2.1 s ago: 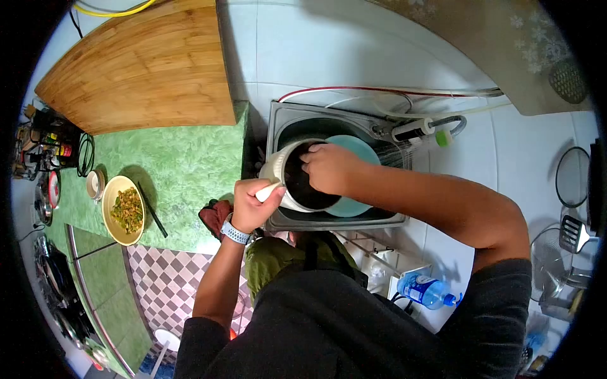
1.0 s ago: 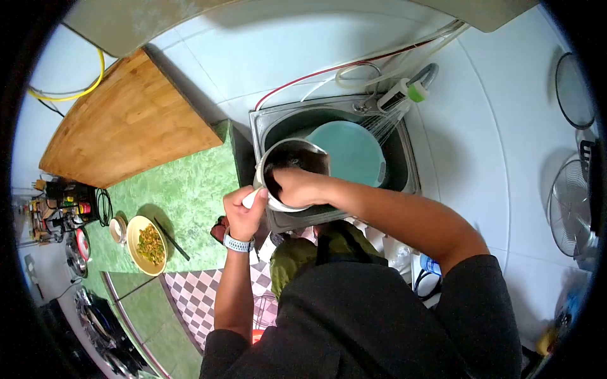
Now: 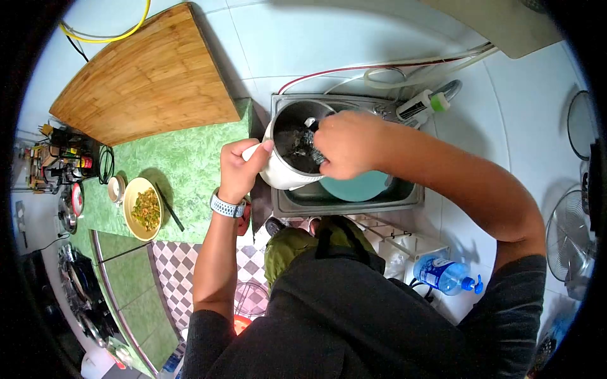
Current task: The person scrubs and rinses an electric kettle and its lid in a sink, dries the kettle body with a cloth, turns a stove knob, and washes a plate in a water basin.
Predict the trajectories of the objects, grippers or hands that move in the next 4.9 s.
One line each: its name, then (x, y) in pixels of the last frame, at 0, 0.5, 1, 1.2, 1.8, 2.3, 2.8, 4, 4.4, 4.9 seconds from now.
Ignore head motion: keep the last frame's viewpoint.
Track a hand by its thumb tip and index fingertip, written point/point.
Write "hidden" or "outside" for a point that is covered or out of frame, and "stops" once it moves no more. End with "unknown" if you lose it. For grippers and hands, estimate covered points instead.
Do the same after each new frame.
cream electric kettle with steel interior: (297, 148) (305, 158) (293, 158) (298, 157) (292, 158) (296, 153) (295, 144) (313, 131) (329, 140) (309, 148)
steel wool scrubber: (314, 145) (307, 149) (301, 152) (295, 147) (277, 129) (289, 146) (302, 163) (419, 168) hidden hidden
left hand: (270, 144)/(266, 161) (270, 157)/(263, 175) (263, 162)/(255, 180) (265, 160)/(256, 179) (257, 159)/(251, 181) (258, 153)/(253, 174) (264, 145)/(257, 167) (280, 134)/(279, 149) (311, 128)/(305, 146) (312, 113)/(299, 131)
right hand: (334, 160)/(339, 148) (309, 170)/(307, 164) (313, 152)/(307, 142) (291, 165)/(285, 155) (301, 122)/(297, 117) (298, 139)/(289, 135) (314, 159)/(325, 161) (420, 172)/(426, 164) (406, 175)/(411, 165) (408, 175)/(412, 165)

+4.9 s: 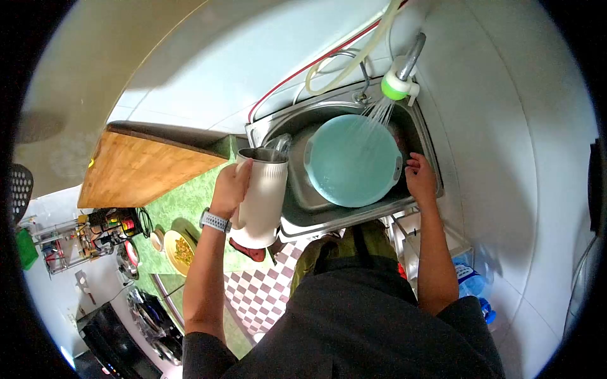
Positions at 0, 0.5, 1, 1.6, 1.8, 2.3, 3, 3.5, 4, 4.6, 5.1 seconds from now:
cream electric kettle with steel interior: (261, 196) (252, 191) (248, 187) (312, 194) (359, 193) (376, 166) (377, 156) (380, 141) (373, 143) (372, 160) (377, 160)
left hand: (250, 161)/(247, 182) (264, 143)/(248, 151) (266, 135)/(250, 145) (291, 195)/(307, 194) (243, 241)/(263, 236) (213, 286)/(223, 281) (224, 300)/(230, 296) (225, 301)/(231, 296) (227, 304)/(232, 299) (223, 308)/(227, 302) (222, 310)/(228, 306)
right hand: (409, 169)/(413, 155) (407, 170)/(409, 157) (371, 183)/(370, 171) (319, 207)/(330, 193) (375, 172)/(382, 179) (409, 143)/(410, 163) (407, 144)/(403, 155) (399, 147)/(396, 162) (393, 140)/(394, 159) (389, 149)/(395, 167) (400, 147)/(405, 161)

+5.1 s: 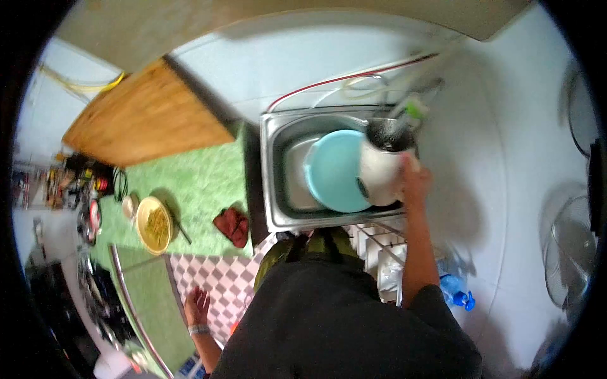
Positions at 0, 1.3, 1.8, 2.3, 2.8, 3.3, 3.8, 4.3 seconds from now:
cream electric kettle with steel interior: (384, 164) (379, 161) (377, 154) (386, 156) (385, 151) (395, 148) (387, 163) (312, 199)
left hand: (191, 292)/(197, 289) (191, 283)/(196, 281) (192, 284)/(197, 281) (190, 277)/(195, 274) (194, 285)/(198, 282) (194, 287)/(199, 284) (200, 292)/(205, 289) (198, 303)/(202, 300)
right hand: (406, 156)/(406, 169) (395, 151)/(395, 161) (392, 151)/(393, 161) (402, 154)/(398, 166) (397, 158)/(400, 169) (402, 158)/(405, 167) (393, 165)/(397, 178) (308, 182)/(325, 188)

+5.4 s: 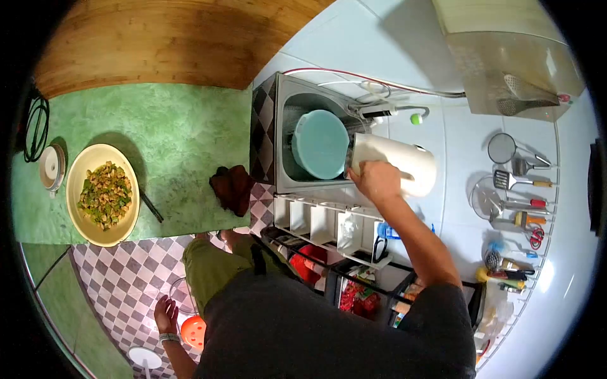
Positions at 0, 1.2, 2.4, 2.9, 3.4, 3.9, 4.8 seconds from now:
cream electric kettle with steel interior: (393, 164) (437, 169) (474, 186) (471, 188) (465, 193) (472, 205) (483, 218)
left hand: (162, 302)/(164, 296) (158, 291)/(160, 287) (449, 204)/(450, 191) (437, 194)/(441, 183) (438, 196)/(442, 190) (469, 211)/(473, 206) (469, 220)/(467, 217)
right hand: (349, 173)/(365, 174) (438, 216)/(441, 207) (453, 222)/(460, 229) (451, 222)/(456, 229) (449, 225)/(454, 230) (459, 233)/(460, 231) (471, 243)/(471, 241)

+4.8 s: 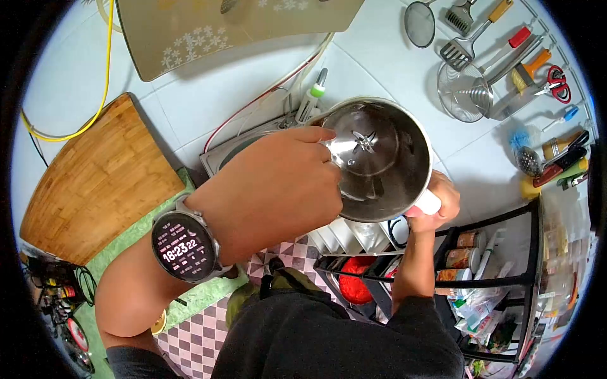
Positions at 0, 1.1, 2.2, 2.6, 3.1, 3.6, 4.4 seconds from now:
cream electric kettle with steel interior: (372, 159) (373, 149) (285, 174) (242, 205) (163, 230) (156, 244) (161, 237)
dark red cloth: (222, 263) (222, 263) (222, 263) (224, 257) (208, 271) (204, 276) (186, 228)
left hand: (309, 198)/(307, 195) (238, 179)/(240, 171) (202, 307)/(201, 302) (211, 282)/(191, 269) (188, 284)/(183, 279) (183, 297)/(173, 289) (185, 251)/(181, 254)
right hand: (394, 208)/(418, 193) (410, 189)/(418, 176) (271, 163)/(290, 153) (237, 180)/(252, 177) (178, 215)/(187, 222) (181, 254)/(186, 244) (189, 224)/(186, 208)

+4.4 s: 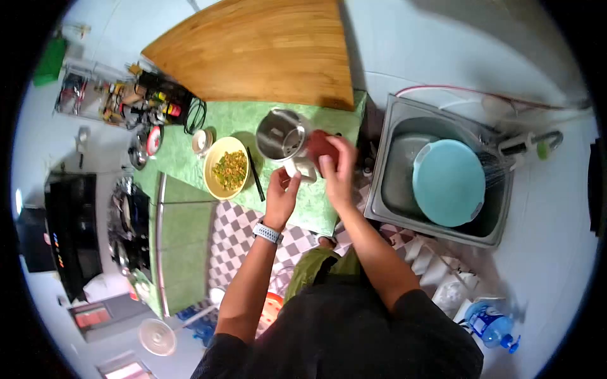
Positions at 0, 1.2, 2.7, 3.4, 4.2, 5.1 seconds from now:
cream electric kettle with steel interior: (287, 142) (282, 151) (293, 167) (301, 176) stops
dark red cloth: (322, 150) (316, 137) (324, 152) (310, 151) (302, 129) (282, 143)
left hand: (297, 174)/(292, 172) (263, 172)/(267, 152) (276, 152)/(280, 137) (277, 146)/(279, 139) (280, 146)/(288, 140) (274, 148)/(284, 146)
right hand: (322, 158)/(333, 140) (330, 146)/(332, 137) (339, 158)/(342, 148) (326, 146)/(325, 149) (319, 127)/(309, 116) (290, 149)/(275, 137)

